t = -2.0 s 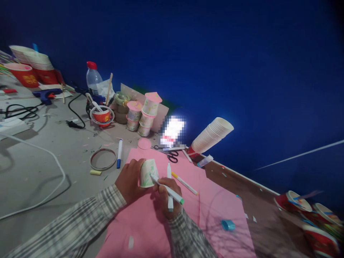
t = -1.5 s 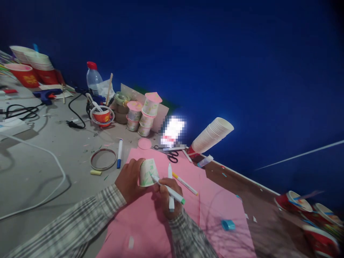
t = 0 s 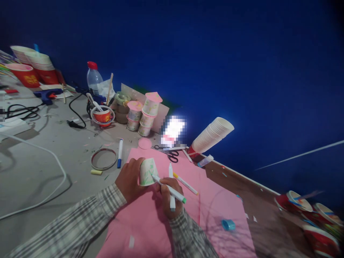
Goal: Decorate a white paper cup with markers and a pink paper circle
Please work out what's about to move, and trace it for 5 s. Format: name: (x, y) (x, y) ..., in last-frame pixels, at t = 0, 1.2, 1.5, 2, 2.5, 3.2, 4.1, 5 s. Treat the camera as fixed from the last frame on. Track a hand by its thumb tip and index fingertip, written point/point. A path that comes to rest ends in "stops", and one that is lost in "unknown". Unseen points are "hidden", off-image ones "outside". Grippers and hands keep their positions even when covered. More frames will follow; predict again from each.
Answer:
white marker with green end: (170, 188) (171, 190) (170, 189) (170, 191) (175, 190) (164, 185) (173, 190) (173, 187)
right hand: (163, 185)/(160, 182) (165, 188)/(161, 183) (165, 186)/(161, 182) (164, 187)/(160, 183) (168, 181)/(167, 173) (158, 184)/(156, 178) (167, 187)/(164, 182) (165, 184)/(163, 180)

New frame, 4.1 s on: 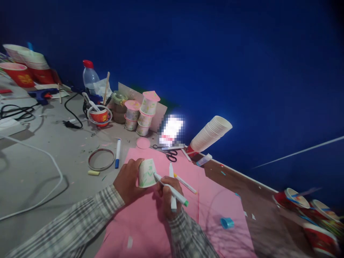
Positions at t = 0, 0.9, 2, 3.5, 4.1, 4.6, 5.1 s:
white marker with green end: (171, 189) (171, 187) (178, 185) (180, 181) (159, 190) (165, 185) (168, 184)
white marker with gray end: (173, 187) (172, 185) (179, 183) (181, 180) (165, 189) (171, 185) (173, 182)
right hand: (165, 186)/(162, 182) (164, 184)/(161, 180) (170, 181)/(169, 175) (182, 178)/(173, 176) (152, 193)/(148, 187) (158, 185)/(157, 183) (161, 181)/(164, 180)

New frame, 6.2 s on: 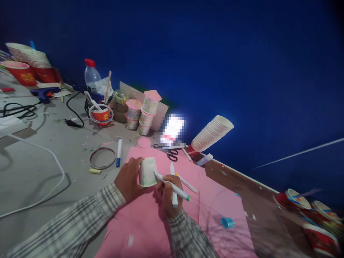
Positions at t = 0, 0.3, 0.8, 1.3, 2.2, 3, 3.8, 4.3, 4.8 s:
white marker with green end: (172, 186) (172, 186) (171, 187) (170, 187) (171, 185) (171, 186) (169, 187) (165, 188) (167, 189)
left hand: (154, 185)/(147, 160) (153, 183)/(146, 160) (153, 183)/(146, 160) (153, 183)/(146, 161) (154, 184)/(146, 160) (154, 183)/(146, 160) (153, 183)/(146, 161) (149, 179)/(146, 161) (150, 181)/(145, 161)
right hand: (166, 183)/(164, 180) (165, 183)/(163, 180) (164, 183)/(161, 181) (163, 184)/(160, 181) (165, 183)/(163, 180) (165, 184)/(162, 181) (162, 185)/(159, 182) stops

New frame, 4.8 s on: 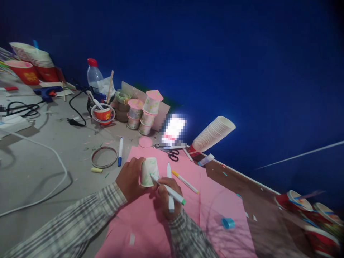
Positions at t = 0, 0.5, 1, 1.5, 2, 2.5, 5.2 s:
left hand: (152, 181)/(147, 161) (152, 181)/(147, 161) (150, 179)/(147, 161) (150, 179)/(147, 161) (153, 181)/(147, 161) (152, 180)/(146, 160) (156, 186)/(149, 162)

